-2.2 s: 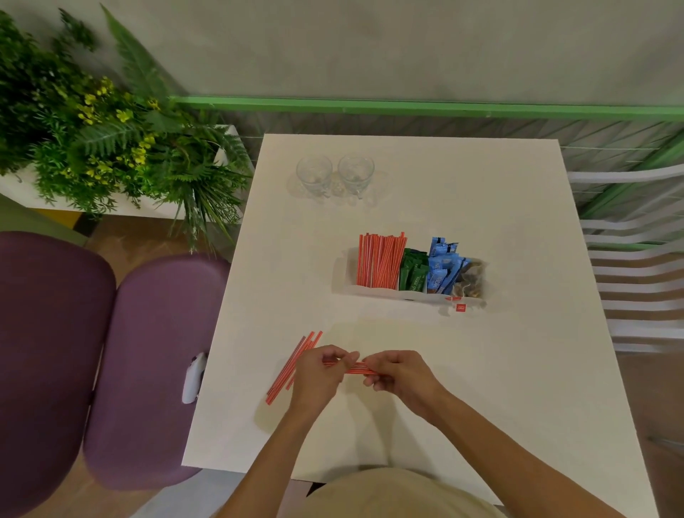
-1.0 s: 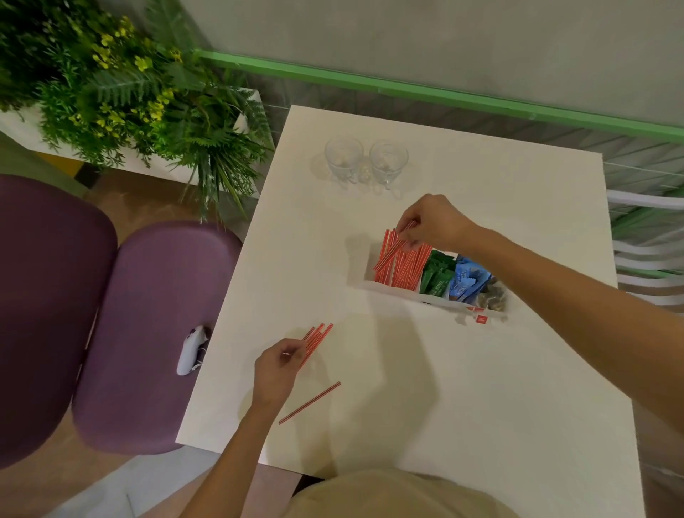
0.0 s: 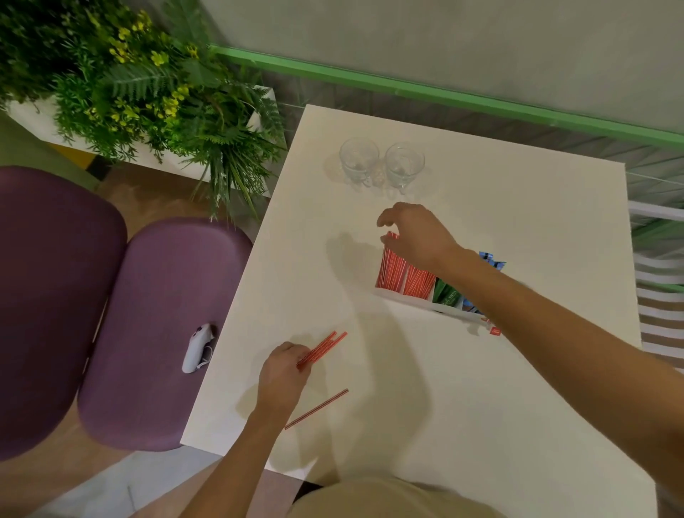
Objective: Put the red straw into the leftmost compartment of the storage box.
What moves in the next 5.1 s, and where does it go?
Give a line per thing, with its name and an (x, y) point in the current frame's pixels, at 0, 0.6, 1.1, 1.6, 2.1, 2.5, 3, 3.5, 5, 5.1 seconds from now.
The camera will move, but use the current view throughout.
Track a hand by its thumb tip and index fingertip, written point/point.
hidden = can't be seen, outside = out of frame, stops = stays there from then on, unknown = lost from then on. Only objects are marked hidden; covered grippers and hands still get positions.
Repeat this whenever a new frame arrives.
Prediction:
bunch of red straws: (315, 355) (318, 360) (325, 362) (354, 382) (326, 375) (279, 394) (295, 385) (353, 365) (415, 303) (414, 302)
single red straw: (317, 409) (311, 415) (337, 407) (356, 383) (328, 387) (313, 389) (331, 354) (358, 353) hidden hidden
left hand: (307, 364)/(311, 360) (309, 359)/(305, 366) (311, 371)/(310, 369) (352, 369)/(358, 370) (321, 366)/(330, 378) (276, 378)/(285, 374) (296, 367)/(306, 375) (342, 363)/(352, 370) (400, 294)/(400, 299) (395, 294)/(396, 297)
right hand: (386, 235)/(381, 223) (343, 414)/(338, 404) (369, 394)/(358, 393) (361, 391)/(354, 382) (337, 394)/(326, 398) (328, 372)/(316, 365) (343, 361)/(338, 368) (373, 325)/(372, 321) (405, 299)/(397, 303) (409, 302)/(401, 301)

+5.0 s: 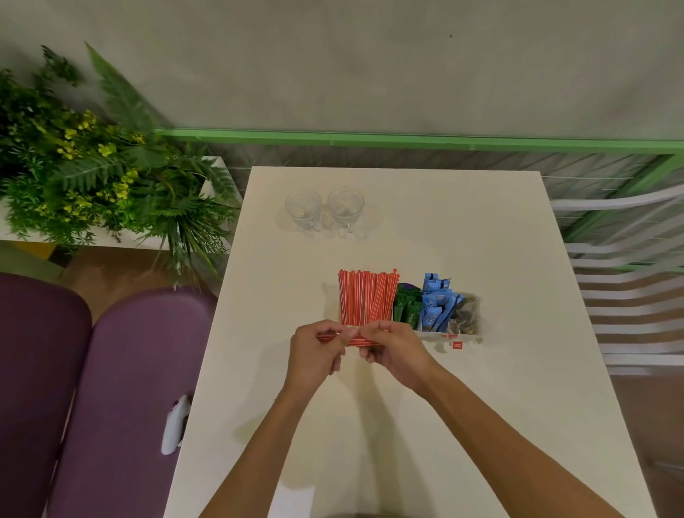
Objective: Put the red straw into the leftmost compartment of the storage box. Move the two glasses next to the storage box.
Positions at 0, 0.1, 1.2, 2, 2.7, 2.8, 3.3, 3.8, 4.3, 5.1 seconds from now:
bunch of red straws: (347, 339) (347, 338) (345, 296) hidden hidden hidden hidden hidden hidden hidden
clear glass cup: (305, 209) (305, 209) (305, 209) (305, 209) (310, 204) (310, 205) (370, 199) (490, 243) (514, 299) (505, 311)
clear glass cup: (345, 207) (345, 207) (345, 207) (345, 207) (341, 204) (341, 205) (408, 204) (528, 263) (539, 304) (537, 313)
left hand: (353, 329)/(354, 334) (349, 329)/(351, 333) (353, 334)/(340, 285) (312, 265)/(313, 271) (323, 217)/(301, 186) (323, 218)/(302, 187) (382, 217)/(366, 176) (508, 263)/(489, 215) (530, 320)/(516, 269) (518, 334)/(512, 285)
right hand: (360, 333)/(354, 338) (364, 335)/(357, 335) (359, 291)/(351, 299) (357, 233)/(364, 234) (335, 219)/(343, 184) (337, 222)/(343, 187) (400, 223)/(411, 181) (517, 283)/(531, 236) (535, 323)/(548, 277) (528, 332)/(545, 285)

